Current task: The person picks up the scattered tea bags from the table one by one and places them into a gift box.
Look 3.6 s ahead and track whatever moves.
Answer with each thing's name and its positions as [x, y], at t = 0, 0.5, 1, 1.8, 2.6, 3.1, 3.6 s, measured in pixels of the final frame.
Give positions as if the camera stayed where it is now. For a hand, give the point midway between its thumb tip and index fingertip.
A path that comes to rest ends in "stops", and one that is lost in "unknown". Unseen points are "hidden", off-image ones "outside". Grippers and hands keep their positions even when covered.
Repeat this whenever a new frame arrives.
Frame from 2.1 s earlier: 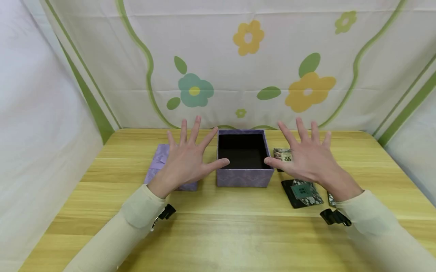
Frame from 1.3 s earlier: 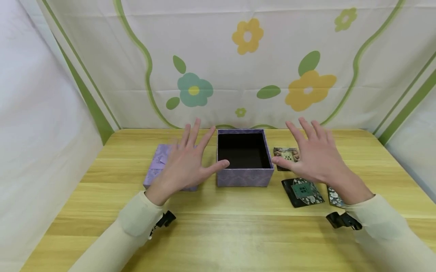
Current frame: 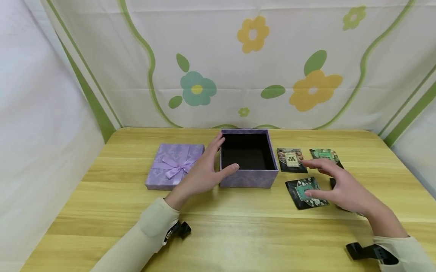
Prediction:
black tea bag with teal label: [307, 193] [307, 193] [307, 192] [308, 193] [304, 179] [294, 156] [273, 145]
right hand: [305, 178] [305, 188] [305, 194] [304, 194] [301, 180] [292, 156] [272, 146]

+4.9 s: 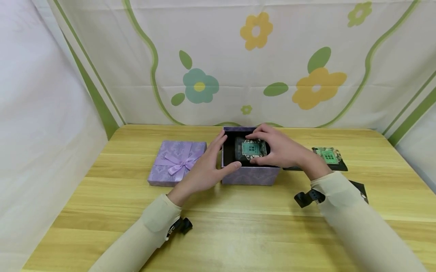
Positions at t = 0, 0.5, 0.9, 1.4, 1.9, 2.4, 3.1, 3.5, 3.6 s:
black tea bag with teal label: [251, 148] [249, 152] [249, 153] [246, 158] stops
black tea bag with cream label: [293, 168] [293, 168] [293, 168] [293, 168] [293, 168] [293, 168] [294, 157] stops
right hand: [249, 150] [248, 153] [248, 154] [247, 154] [262, 141] [288, 143] [292, 158] stops

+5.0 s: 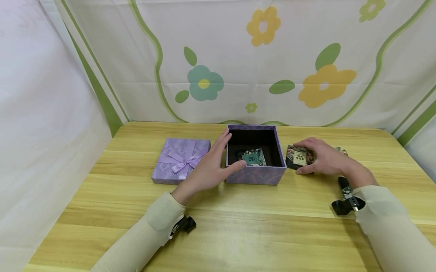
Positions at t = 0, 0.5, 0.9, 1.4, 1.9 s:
black tea bag with cream label: hidden [300, 157] [300, 152] [301, 144] [295, 137]

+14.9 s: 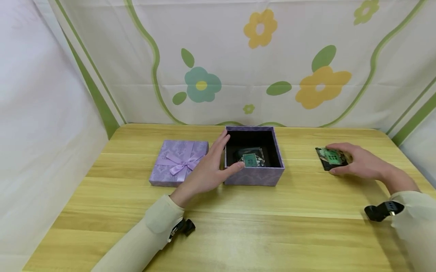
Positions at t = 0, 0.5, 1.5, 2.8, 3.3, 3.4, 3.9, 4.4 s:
black tea bag with green label: [332, 158] [332, 158] [331, 159] [332, 157] [324, 152] [322, 150] [312, 143] [296, 136]
right hand: [330, 159] [331, 159] [329, 159] [328, 158] [320, 152] [318, 150] [308, 144] [293, 137]

